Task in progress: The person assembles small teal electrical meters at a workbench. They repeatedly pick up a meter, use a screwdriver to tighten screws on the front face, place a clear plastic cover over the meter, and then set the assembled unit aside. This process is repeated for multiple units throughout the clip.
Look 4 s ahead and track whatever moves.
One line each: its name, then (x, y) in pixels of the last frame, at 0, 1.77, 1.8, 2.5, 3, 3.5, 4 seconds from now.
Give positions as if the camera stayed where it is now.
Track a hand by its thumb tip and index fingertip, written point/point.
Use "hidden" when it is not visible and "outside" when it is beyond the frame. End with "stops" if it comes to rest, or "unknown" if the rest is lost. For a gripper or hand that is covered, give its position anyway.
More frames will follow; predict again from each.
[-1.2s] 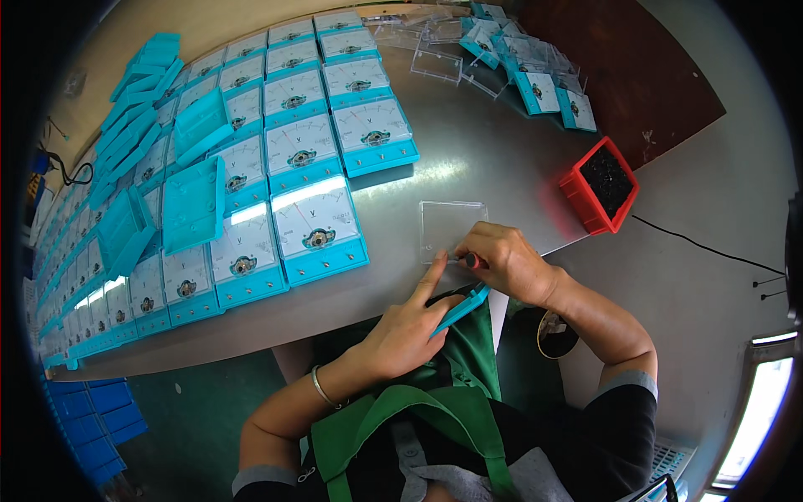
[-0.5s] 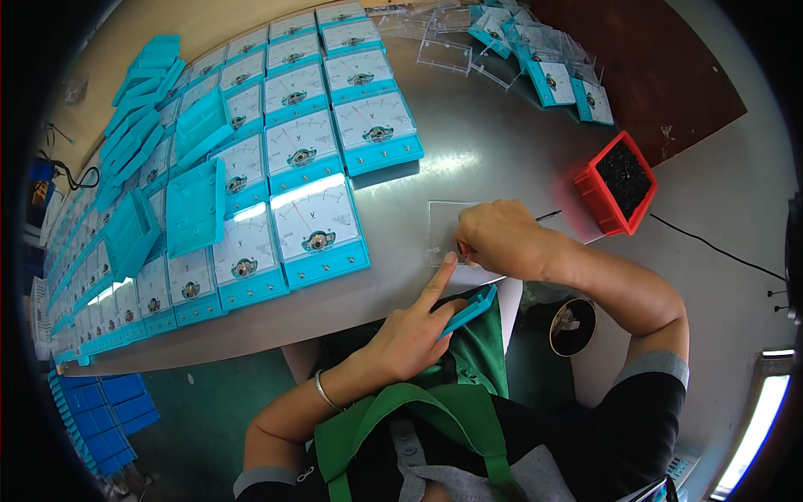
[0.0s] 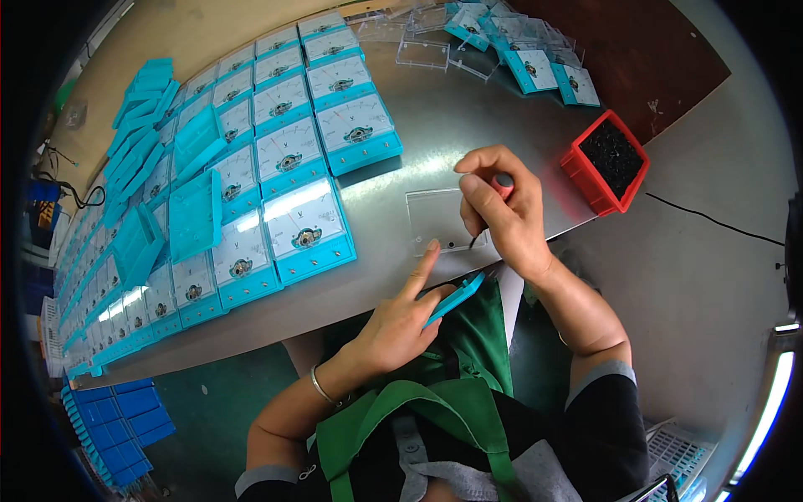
red-handled screwdriver: (497, 195) (475, 259) (474, 259) (469, 260) (470, 274) hidden hidden
teal voltmeter with white dial: (454, 300) (413, 272) (412, 272) (411, 277) (402, 275) (374, 295) (368, 299)
clear plastic cover: (443, 221) (412, 255) (411, 256) (410, 260) (400, 259) (372, 279) (364, 284)
left hand: (435, 322)/(451, 291) (350, 255)/(401, 252) (349, 256)/(401, 253) (345, 260)/(402, 259) (390, 308)/(399, 268) (352, 323)/(374, 294) (348, 328)/(367, 299)
right hand: (466, 182)/(458, 172) (447, 298)/(432, 241) (446, 299)/(431, 242) (442, 303)/(426, 244) (439, 287)/(425, 279) (394, 316)/(388, 306) (387, 328)/(386, 310)

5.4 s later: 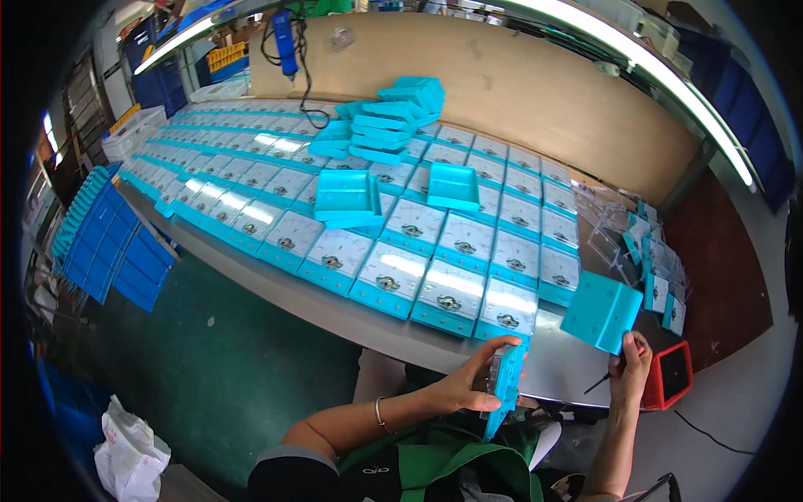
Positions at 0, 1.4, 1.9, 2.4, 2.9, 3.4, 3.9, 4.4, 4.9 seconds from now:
red-handled screwdriver: (617, 364) (550, 399) hidden hidden hidden (621, 376) (625, 365) (609, 358) hidden
teal voltmeter with white dial: (506, 384) (529, 377) (576, 358) (560, 349) (559, 326) stops
clear plastic cover: (494, 375) (520, 373) (567, 361) (562, 341) (560, 317) stops
teal plastic back case: (601, 311) (543, 373) (585, 354) (557, 356) (556, 335) hidden hidden hidden hidden
teal voltmeter with white dial: (656, 294) (656, 294) (656, 294) (656, 294) (660, 291) (615, 344) (581, 369) (589, 376) (575, 386)
left hand: (498, 406)/(516, 339) (525, 415)/(531, 339) (561, 398)/(580, 338) (535, 383)/(568, 367) (540, 365)/(567, 338) (578, 347)/(583, 346) (555, 378)/(555, 371) (560, 394)/(560, 381) (533, 410)/(548, 390)
right hand: (629, 333)/(624, 343) (518, 426)/(544, 358) (560, 403)/(595, 368) (588, 342)/(581, 355) (644, 300)/(646, 299) (608, 375)/(613, 361) (646, 356)/(638, 346) (629, 336)/(618, 339) (599, 270)/(605, 256)

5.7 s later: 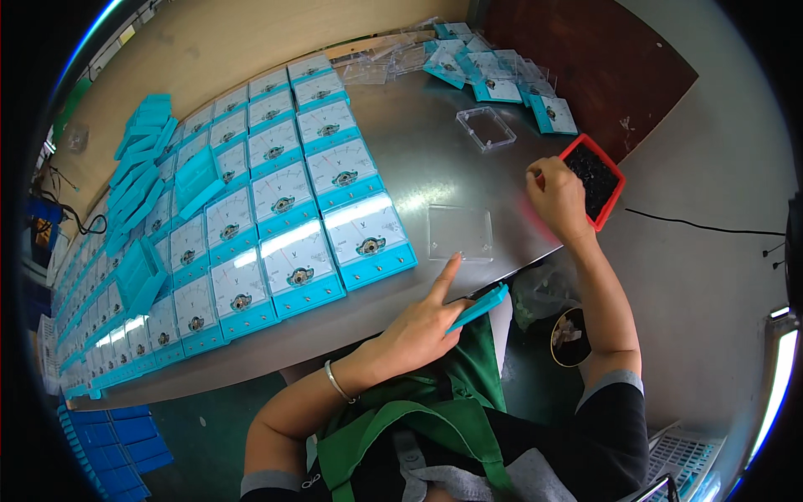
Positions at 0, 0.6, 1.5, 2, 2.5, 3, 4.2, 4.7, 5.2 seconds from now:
red-handled screwdriver: hidden hidden (556, 190) (498, 245) (477, 230) (525, 206) (509, 244) (505, 258) (501, 288)
teal voltmeter with white dial: (477, 309) (501, 287) (486, 256) (490, 291) (491, 288) (506, 291) (463, 297) (466, 271) (478, 283)
clear plastic cover: (459, 233) (468, 230) (474, 223) (474, 229) (475, 233) (475, 232) (480, 232) (452, 253) (455, 269)
red bin of black parts: (590, 179) (584, 152) stops
left hand: (457, 329)/(470, 309) (455, 325)/(456, 308) (473, 320)/(485, 284) (469, 323)/(473, 299) (470, 327)/(475, 300) (470, 326)/(483, 296) (435, 307)/(429, 277) (385, 261)/(434, 258) (447, 293)/(446, 273)
right hand: (530, 176)/(534, 174) (583, 190)/(591, 184) (536, 201)/(531, 194) (485, 255)/(487, 248) (482, 257)/(480, 237) (507, 190)/(497, 181) (495, 263)/(484, 222) (482, 294)/(465, 242) (483, 309)/(467, 260)

